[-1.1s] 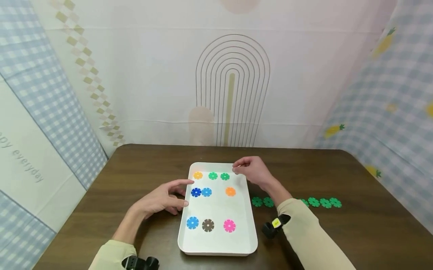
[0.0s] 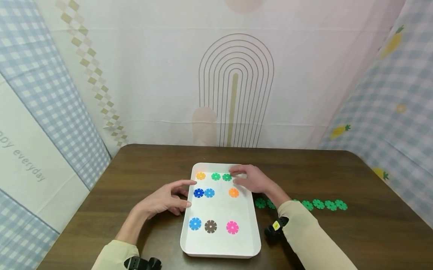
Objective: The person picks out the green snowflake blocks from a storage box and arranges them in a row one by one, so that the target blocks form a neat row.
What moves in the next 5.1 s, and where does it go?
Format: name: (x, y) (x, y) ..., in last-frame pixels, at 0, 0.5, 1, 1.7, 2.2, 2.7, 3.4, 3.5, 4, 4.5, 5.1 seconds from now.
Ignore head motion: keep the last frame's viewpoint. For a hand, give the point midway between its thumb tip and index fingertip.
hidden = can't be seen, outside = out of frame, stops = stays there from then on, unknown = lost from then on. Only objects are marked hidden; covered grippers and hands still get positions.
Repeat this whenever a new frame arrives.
green snowflake block: (227, 177) (226, 176) (227, 180) (228, 181) (230, 183) (232, 181) (233, 180) (233, 179) (234, 176) (240, 173) (273, 184)
right hand: (233, 176) (230, 180) (229, 180) (229, 182) (232, 183) (234, 182) (234, 180) (234, 180) (237, 176) (242, 173) (277, 183)

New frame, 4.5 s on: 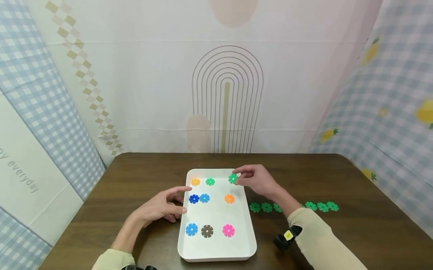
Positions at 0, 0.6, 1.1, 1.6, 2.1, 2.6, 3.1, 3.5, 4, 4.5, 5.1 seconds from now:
green snowflake block: (233, 178) (266, 188) (315, 195) (348, 204) (346, 206) stops
right hand: (236, 178) (270, 186) (317, 193) (347, 202) (350, 205) (353, 204) (309, 167) (253, 161) (221, 168) (213, 176) (212, 182)

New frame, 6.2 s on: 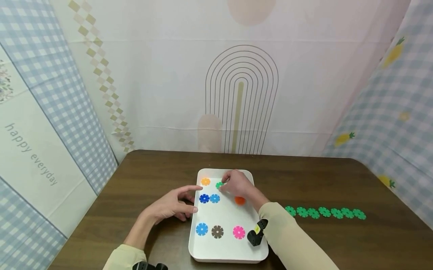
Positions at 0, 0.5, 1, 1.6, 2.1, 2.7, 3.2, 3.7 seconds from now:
green snowflake block: (220, 185) (220, 185) (219, 186) (220, 174) (241, 173) (287, 192) (352, 205) hidden
right hand: (222, 186) (222, 186) (221, 185) (224, 172) (244, 174) (290, 192) (355, 205) unknown

